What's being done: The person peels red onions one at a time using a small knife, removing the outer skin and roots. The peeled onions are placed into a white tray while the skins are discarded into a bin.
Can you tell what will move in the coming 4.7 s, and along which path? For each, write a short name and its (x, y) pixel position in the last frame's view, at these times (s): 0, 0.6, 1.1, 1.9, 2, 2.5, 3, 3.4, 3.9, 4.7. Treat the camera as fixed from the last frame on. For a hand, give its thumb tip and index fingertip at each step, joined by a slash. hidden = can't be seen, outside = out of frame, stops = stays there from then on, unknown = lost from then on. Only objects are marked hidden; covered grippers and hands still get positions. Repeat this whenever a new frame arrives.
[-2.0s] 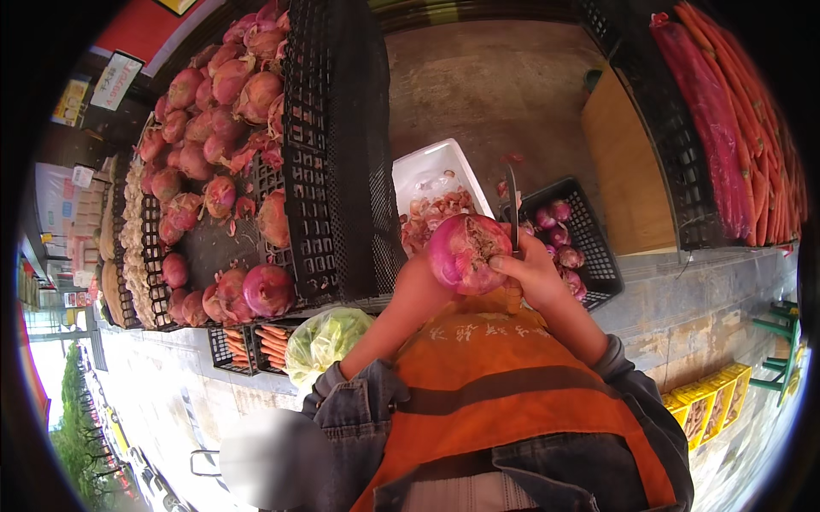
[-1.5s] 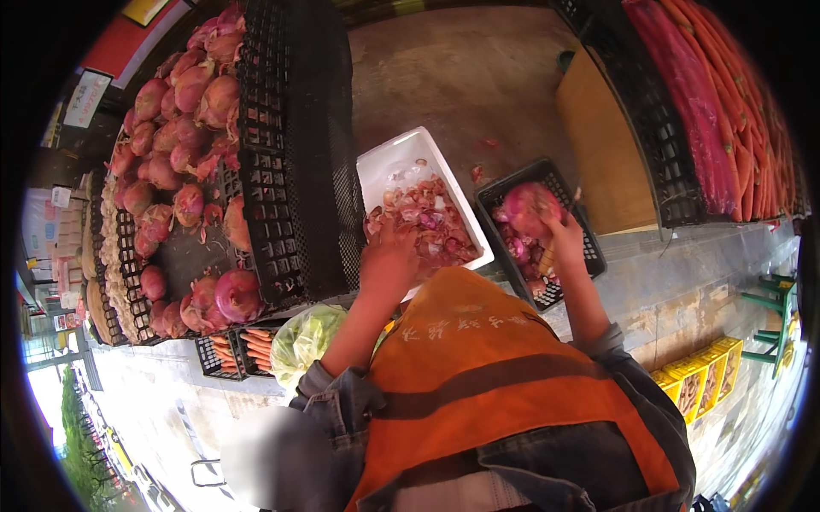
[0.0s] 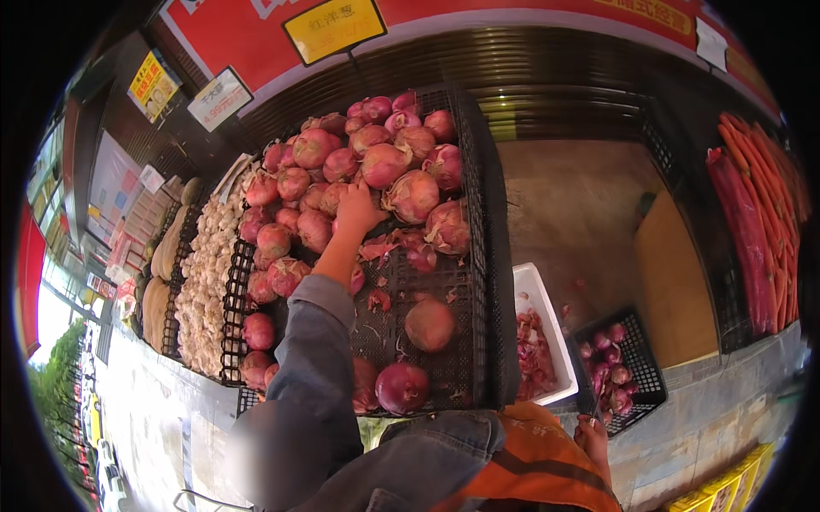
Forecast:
small curved knife with wooden handle: (596, 407) (598, 338) (624, 336) (610, 366) (612, 354) (589, 359) (604, 330) (585, 346) (614, 350) (613, 350)
dark red onion with dry roots: (361, 205) (369, 308) (548, 349) (562, 369) (554, 364) (534, 353) (526, 358) (557, 370) (573, 372) (578, 375)
left hand: (381, 214)/(363, 181) (345, 305)/(390, 282) (546, 357)/(547, 338) (554, 356)/(575, 354) (541, 352)/(569, 350) (513, 349)/(549, 340) (502, 360)/(542, 343) (547, 361)/(558, 353) (573, 372)/(562, 344) (544, 348)/(546, 345)
right hand: (583, 419)/(580, 416) (578, 365)/(582, 360) (584, 367)/(588, 341) (591, 378)/(595, 374) (595, 384)/(600, 384) (580, 364)/(573, 354) (581, 348)/(580, 341) (581, 363)/(567, 348) (587, 388)/(591, 350) (593, 382)/(590, 358)

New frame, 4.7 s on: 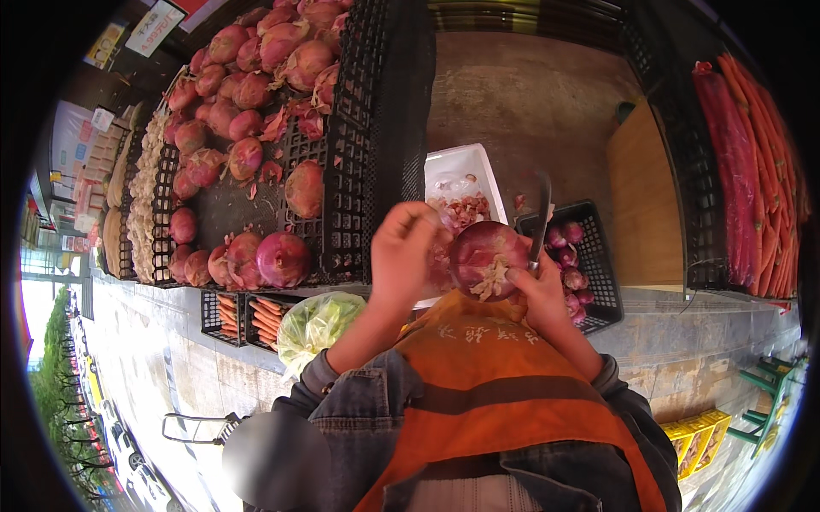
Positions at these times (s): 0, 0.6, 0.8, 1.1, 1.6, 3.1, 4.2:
small curved knife with wooden handle: (538, 237) (556, 240) (554, 237) (567, 233) (549, 225) (523, 274) hidden
dark red onion with dry roots: (489, 260) (509, 250) (511, 246) (520, 251) (441, 282) (200, 228) (200, 228)
onion with orange-brown skin: (190, 137) (190, 137) (190, 137) (190, 137) (190, 137) (189, 130) (569, 290)
left hand: (432, 216)/(435, 213) (473, 228)/(475, 209) (441, 211)/(453, 211) (480, 228)/(481, 216) (459, 318)/(463, 244) (178, 130)/(182, 119) (258, 140)/(258, 132)
right hand: (506, 270)/(509, 242) (524, 257)/(528, 234) (534, 251)/(531, 232) (555, 254)/(544, 234) (510, 261)/(508, 224) (499, 283)/(498, 275) (581, 300)/(568, 298)

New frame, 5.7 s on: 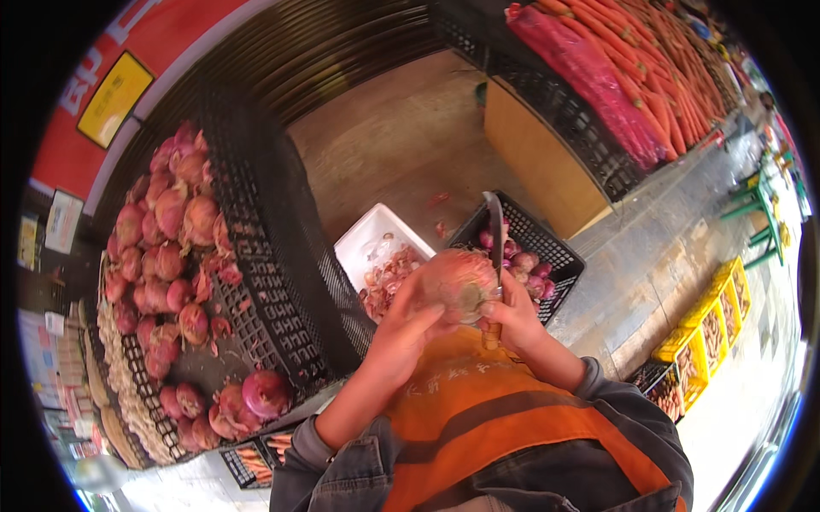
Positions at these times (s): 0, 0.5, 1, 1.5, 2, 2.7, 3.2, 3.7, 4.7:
small curved knife with wooden handle: (496, 256) (476, 267) (457, 278) (473, 287) (483, 276) (461, 299) (413, 276) (448, 242) (451, 256)
onion with orange-brown skin: (457, 284) (458, 274) (433, 305) (464, 295) hidden hidden (209, 384) stops
pink onion with dry stem: (193, 323) (193, 323) (193, 323) (193, 323) (193, 323) (204, 309) (229, 342) (414, 279) (414, 285)
left hand: (436, 306)/(430, 269) (438, 317)/(421, 289) (410, 306)/(405, 289) (398, 306)/(406, 309) (414, 312)/(426, 308) (215, 312)/(192, 310) (240, 376)/(210, 318) (401, 324)/(365, 281) (400, 317)/(382, 279)
right hand: (479, 307)/(470, 266) (485, 262)/(465, 270) (450, 310)/(441, 288) (484, 282)/(458, 291) (518, 263)/(511, 264) (465, 304)/(458, 297) (415, 317)/(404, 315) (423, 295)/(414, 246) (416, 313)/(415, 252)

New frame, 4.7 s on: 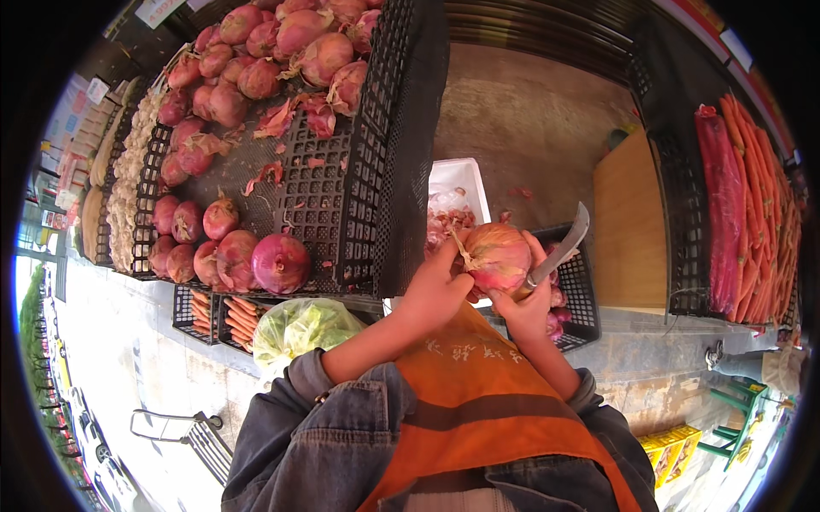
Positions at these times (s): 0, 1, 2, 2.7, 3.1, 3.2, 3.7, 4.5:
small curved knife with wooden handle: (552, 260) (511, 264) (525, 277) (529, 268) (531, 268) (539, 270) (519, 288) (560, 264)
pink onion with dry stem: (496, 257) (461, 280) (505, 276) (497, 290) (483, 279) (482, 279) (468, 272) (470, 276)
left hand: (467, 276)/(471, 231) (446, 289)/(462, 257) (462, 286)/(483, 251) (474, 299)/(485, 256) (479, 304)/(481, 246) (479, 308)/(484, 249) (477, 298)/(458, 248) (453, 279)/(481, 251)
right hand: (486, 285)/(523, 232) (480, 301)/(479, 280) (539, 269)/(504, 269) (527, 282)/(503, 278) (503, 291)/(508, 268) (507, 289)/(509, 269) (494, 291)/(504, 275) (546, 251)/(540, 256)

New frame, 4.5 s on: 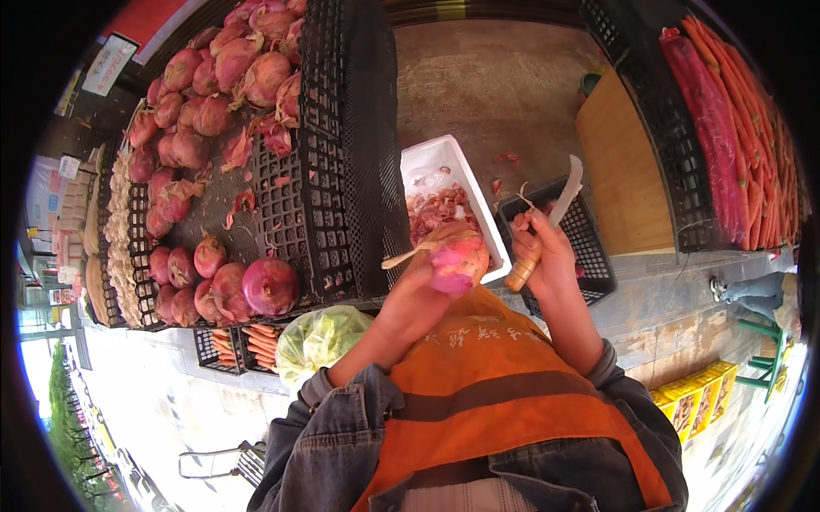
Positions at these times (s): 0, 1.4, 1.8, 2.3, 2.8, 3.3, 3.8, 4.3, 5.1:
small curved knife with wooden handle: (548, 224) (487, 218) (502, 223) (511, 235) (495, 217) (478, 226) (514, 220) (496, 243) (473, 266)
pink onion with dry stem: (455, 257) (445, 252) (449, 258) (435, 253) (433, 259) (431, 253) (425, 257) (432, 258) (433, 256)
left hand: (432, 265)/(461, 229) (446, 267)/(428, 220) (430, 256)/(445, 223) (400, 239)/(447, 232) (399, 244)/(441, 234) (432, 277)/(415, 218) (392, 253)/(431, 227) (426, 271)/(413, 222) (436, 272)/(416, 223)
right hand: (531, 214)/(526, 220) (481, 267)/(478, 235) (483, 257)/(478, 244) (487, 250)/(480, 241) (474, 221)/(468, 212) (466, 263)/(465, 241) (487, 229)/(481, 226) (481, 260)/(475, 233) (490, 272)/(496, 244)

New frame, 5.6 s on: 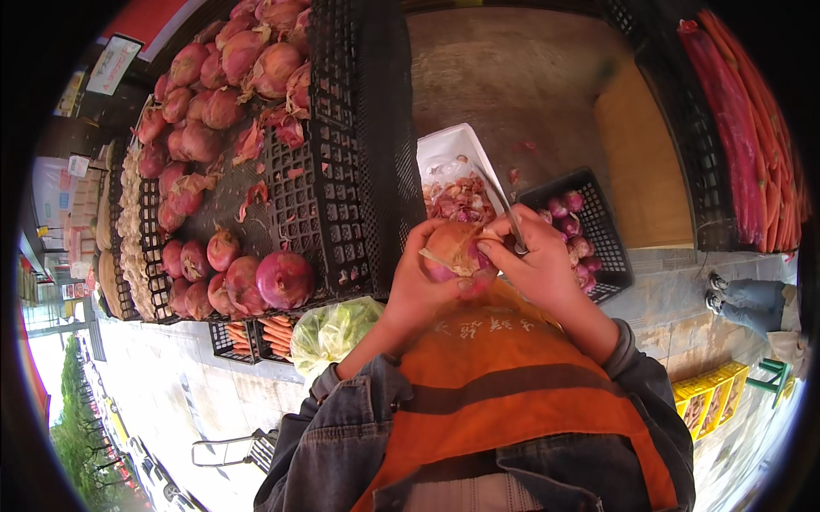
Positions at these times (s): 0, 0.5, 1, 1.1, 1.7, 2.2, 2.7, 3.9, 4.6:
small curved knife with wooden handle: (510, 220) (530, 197) (468, 205) (482, 212) (512, 185) (518, 209) (507, 286) (490, 235) (510, 239)
pink onion with dry stem: (456, 256) (454, 235) (435, 238) (438, 244) (434, 212) (457, 243) (458, 256) (455, 241) (462, 254)
left hand: (471, 280)/(448, 223) (458, 249)/(435, 201) (436, 258)/(414, 208) (442, 260)/(427, 208) (406, 207)/(430, 219) (466, 263)/(445, 211) (473, 290)/(449, 221) (468, 263)/(440, 210) (474, 284)/(443, 213)
right hand: (489, 242)/(489, 225) (504, 206)/(502, 202) (468, 246)/(469, 235) (478, 243)/(475, 233) (489, 203)/(479, 207) (515, 235)/(507, 222) (528, 304)/(521, 265) (501, 252)/(498, 225) (489, 235)/(496, 227)

